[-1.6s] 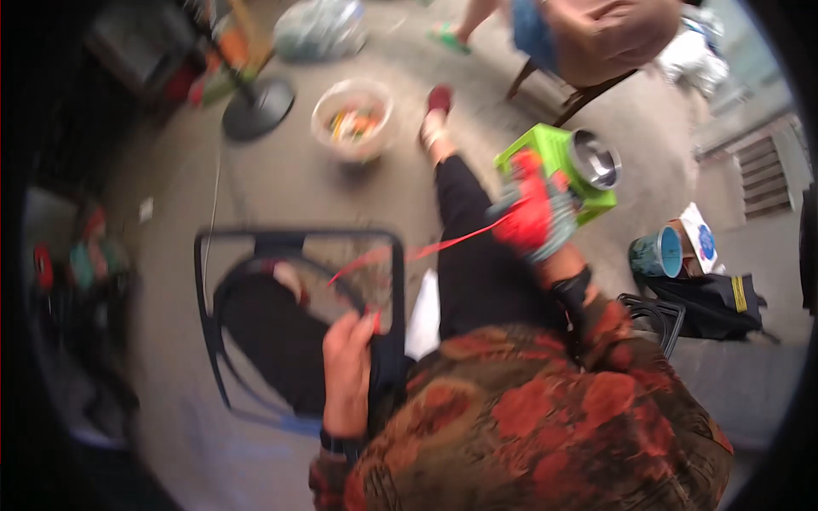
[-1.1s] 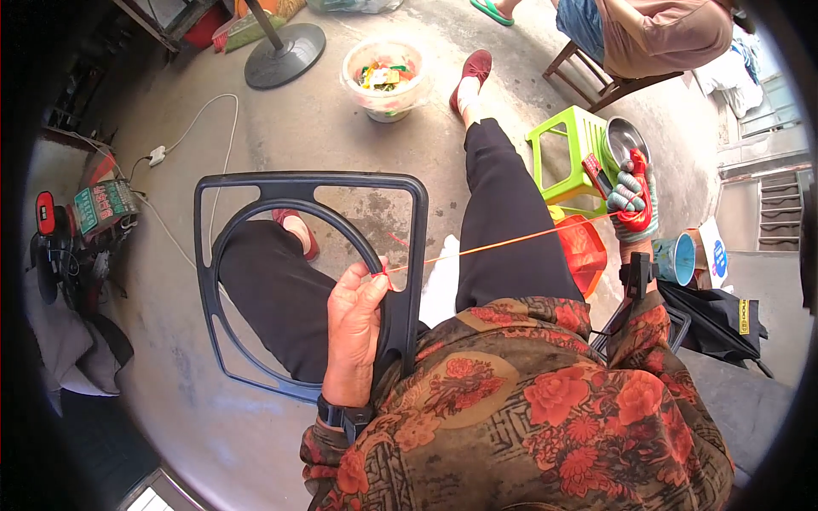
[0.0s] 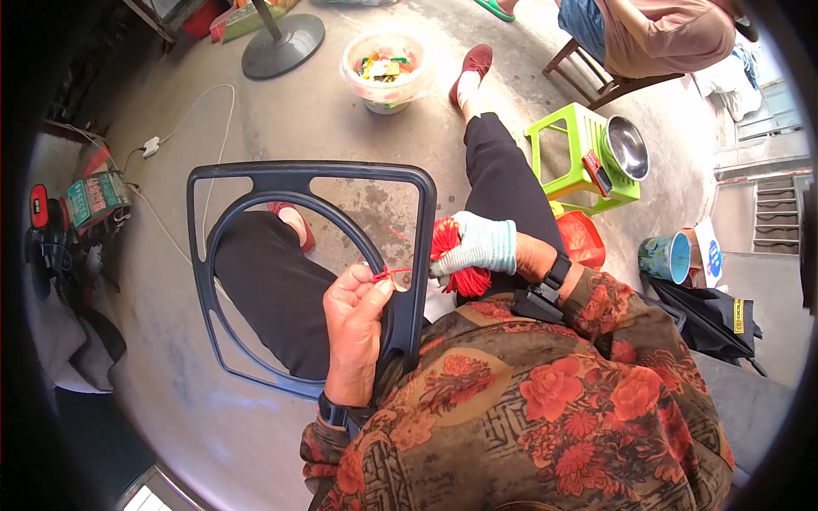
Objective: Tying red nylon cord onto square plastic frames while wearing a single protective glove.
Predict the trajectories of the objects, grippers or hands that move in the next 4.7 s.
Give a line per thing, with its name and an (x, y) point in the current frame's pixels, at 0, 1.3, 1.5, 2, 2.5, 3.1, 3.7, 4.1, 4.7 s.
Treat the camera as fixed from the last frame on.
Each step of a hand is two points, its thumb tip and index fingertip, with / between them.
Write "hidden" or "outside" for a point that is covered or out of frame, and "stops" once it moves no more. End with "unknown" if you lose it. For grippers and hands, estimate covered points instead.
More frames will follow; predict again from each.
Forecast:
black square plastic frame: (307, 276) (311, 268) (321, 259) (300, 283) (303, 282) (310, 278) (308, 281) (303, 278) (315, 268)
red nylon cord bundle: (458, 259) (345, 233) (373, 253) (384, 243) (622, 196) (443, 244) (426, 252) (447, 235) (365, 276)
left hand: (383, 281)/(381, 280) (390, 278)/(395, 285) (401, 267)/(406, 261) (386, 284)/(393, 289) (379, 270)/(381, 266) (368, 271)/(377, 280) (374, 276)/(380, 281) (376, 273)/(389, 277) (388, 276)/(391, 266)
right hand: (433, 275)/(429, 270) (369, 197)/(360, 188) (374, 192)/(367, 185) (376, 214)/(371, 212) (637, 158)/(618, 166) (411, 238)/(404, 226) (403, 270)/(398, 253) (416, 207)/(415, 217) (390, 224)/(371, 218)

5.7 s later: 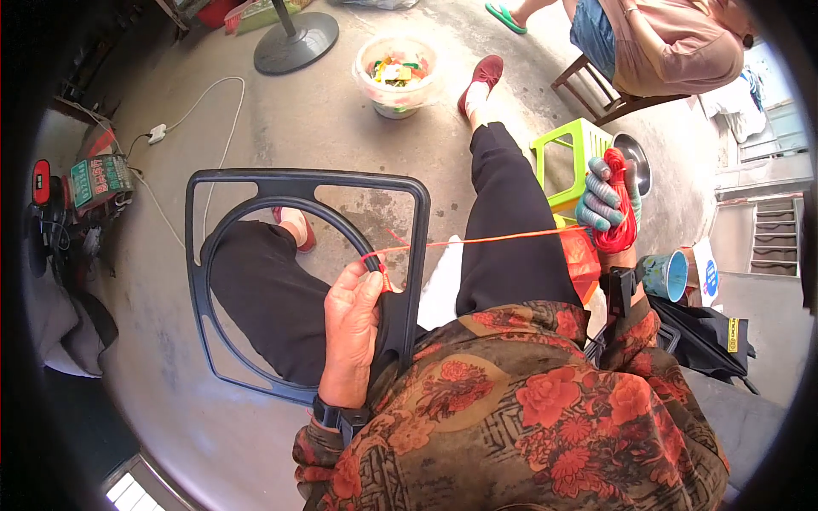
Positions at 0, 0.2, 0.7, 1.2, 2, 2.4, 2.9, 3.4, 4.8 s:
black square plastic frame: (302, 281) (303, 280) (303, 279) (301, 280) (331, 264) (324, 265) (308, 276) stops
red nylon cord bundle: (616, 204) (611, 207) (572, 208) (579, 204) (359, 271) (421, 244) (591, 203) (496, 227) (438, 241)
left hand: (377, 273)/(382, 260) (379, 272)/(383, 258) (365, 268)/(374, 275) (364, 271)/(374, 279) (400, 277)/(407, 274) (401, 279)/(407, 274) (384, 271)/(392, 267) (366, 268)/(378, 273) (376, 268)/(385, 276)
right hand: (629, 162)/(611, 174) (623, 168)/(600, 177) (585, 168)/(556, 177) (588, 168)/(569, 171) (371, 203)/(364, 200) (403, 212)/(382, 218) (611, 154)/(589, 166) (483, 221)/(477, 211) (416, 217)/(412, 224)

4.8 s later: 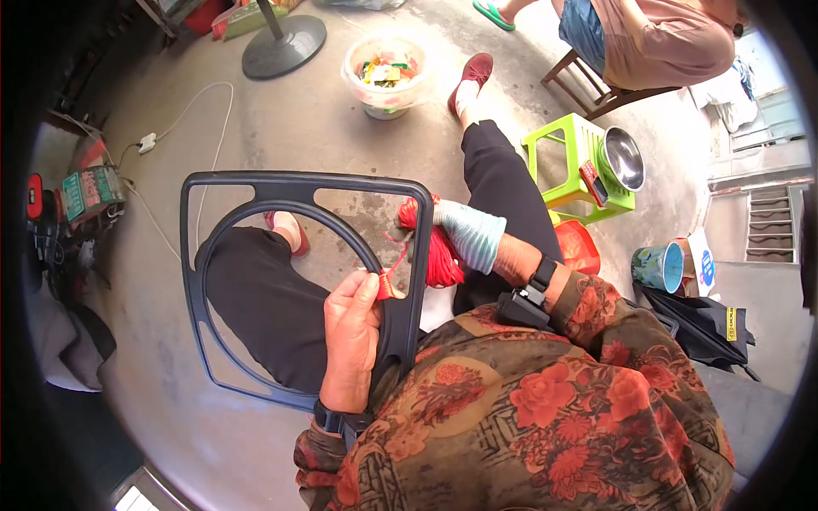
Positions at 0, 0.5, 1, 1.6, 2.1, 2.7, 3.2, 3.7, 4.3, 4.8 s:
red nylon cord bundle: (432, 245) (359, 280) (397, 264) (553, 222) (522, 219) (526, 211) (490, 216) (572, 176) (521, 225) (500, 236)
left hand: (370, 276)/(380, 283) (378, 281)/(389, 269) (377, 282)/(391, 273) (367, 276)/(373, 266) (356, 276)/(369, 281) (356, 276)/(371, 283) (358, 274)/(374, 275) (360, 275)/(376, 275) (373, 273)/(385, 278) (369, 275)/(379, 286)
right hand: (408, 222)/(405, 229) (360, 219)/(351, 222) (397, 225)/(382, 230) (556, 189)/(536, 204) (511, 186)/(497, 197) (508, 187)/(512, 197) (476, 196)/(476, 194) (588, 131)/(558, 138) (496, 216)/(499, 209) (479, 211)/(475, 214)

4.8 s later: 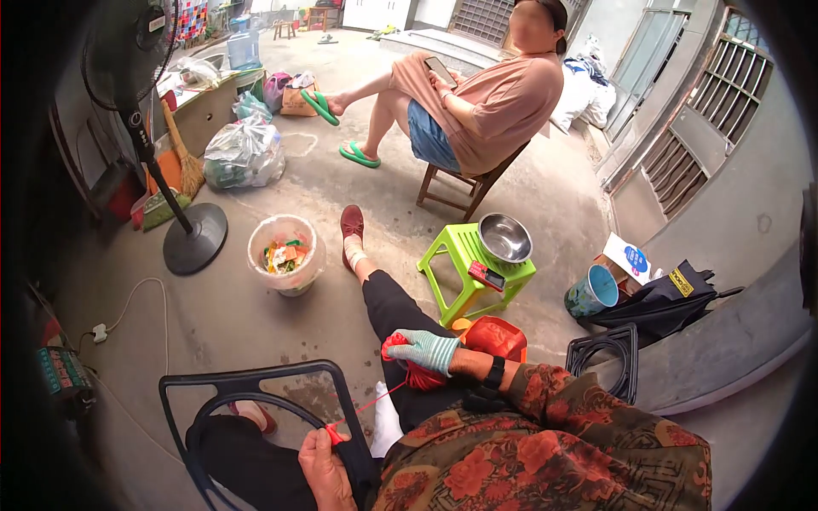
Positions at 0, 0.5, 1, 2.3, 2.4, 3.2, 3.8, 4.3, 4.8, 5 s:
black square plastic frame: (268, 447) (280, 435) (286, 426) (263, 440) (264, 437) (276, 447) (275, 444) (265, 445) (286, 429) (287, 428)
red nylon cord bundle: (414, 363) (311, 384) (360, 403) (356, 357) (369, 351) (378, 384) (393, 379) (446, 303) (301, 395) (340, 409)
left hand: (320, 430)/(332, 436) (343, 424)/(351, 423) (352, 418)/(352, 407) (324, 428)/(331, 425) (323, 428)/(330, 426) (313, 426)/(330, 427) (327, 422)/(337, 418) (316, 429)/(327, 429) (349, 416)/(356, 416) (353, 416)/(351, 405)
right hand: (388, 353)/(387, 355) (317, 362)/(313, 351) (326, 389)/(314, 398) (357, 334)/(351, 339) (364, 323)/(359, 329) (355, 391)/(352, 387) (364, 377)/(366, 380) (457, 274)/(451, 285) (305, 356)/(305, 344) (307, 363)/(302, 358)

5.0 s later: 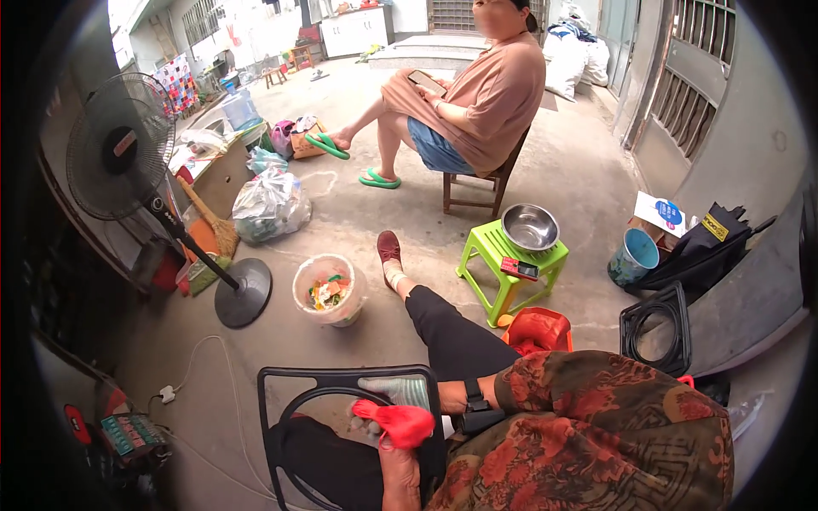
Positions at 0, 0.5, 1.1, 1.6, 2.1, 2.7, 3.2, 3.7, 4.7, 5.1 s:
black square plastic frame: (349, 445) (336, 443) (335, 466) (340, 460) (343, 456) (341, 461) (336, 465) (340, 451) (332, 474) (339, 462)
red nylon cord bundle: (396, 422) (386, 412) (522, 297) (445, 336) (379, 432) (406, 356) (501, 294) (366, 398) (419, 360) (497, 304)
left hand: (407, 426)/(406, 417) (383, 431)/(392, 430) (372, 437)/(380, 433) (376, 438)/(383, 438) (388, 438)/(388, 428) (382, 436)/(391, 437) (372, 441)/(378, 442) (389, 437)/(395, 440) (372, 447)/(378, 437) (373, 437)/(381, 437)
right hand: (361, 386)/(357, 382) (370, 386)/(361, 395) (529, 263)/(512, 275) (439, 328)/(435, 317) (347, 396)/(340, 425) (408, 325)/(394, 333) (496, 263)/(480, 280) (363, 375)/(358, 380) (421, 326)/(408, 332) (486, 272)/(471, 292)

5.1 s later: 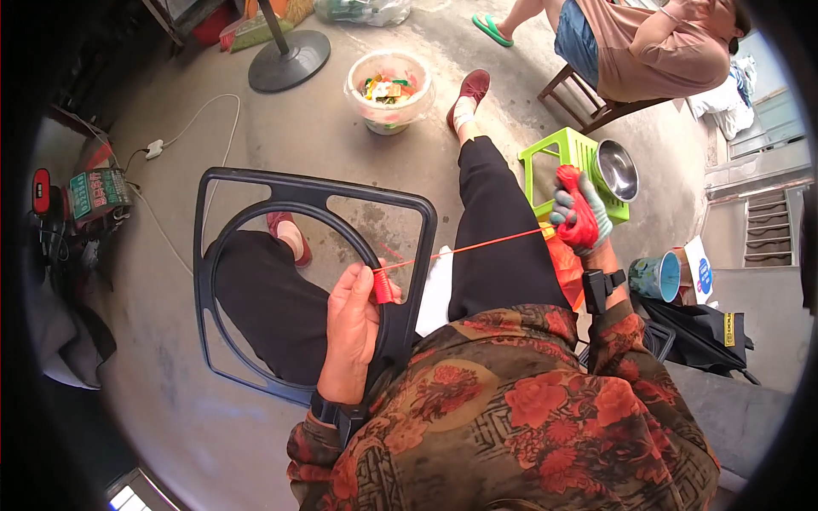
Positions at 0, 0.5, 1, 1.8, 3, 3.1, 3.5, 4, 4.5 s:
black square plastic frame: (308, 282) (325, 272) (334, 261) (320, 279) (303, 285) (306, 283) (323, 272) (322, 270) (310, 283)
red nylon cord bundle: (575, 211) (358, 238) (430, 248) (405, 260) (518, 212) (494, 190) (367, 279) (417, 255) (540, 217)
left hand: (368, 269)/(377, 274) (395, 275)/(407, 275) (400, 273)/(411, 267) (386, 276)/(397, 264) (359, 271)/(369, 275) (366, 271)/(373, 279) (390, 278)/(402, 275) (396, 270)/(405, 275) (369, 266)/(387, 265)
right hand: (587, 174)/(562, 179) (387, 202)/(378, 188) (421, 245)/(405, 250) (406, 228)/(362, 228) (515, 186)/(512, 187) (483, 194)/(491, 173) (363, 209)/(348, 230) (403, 224)/(384, 227) (548, 175)/(524, 189)

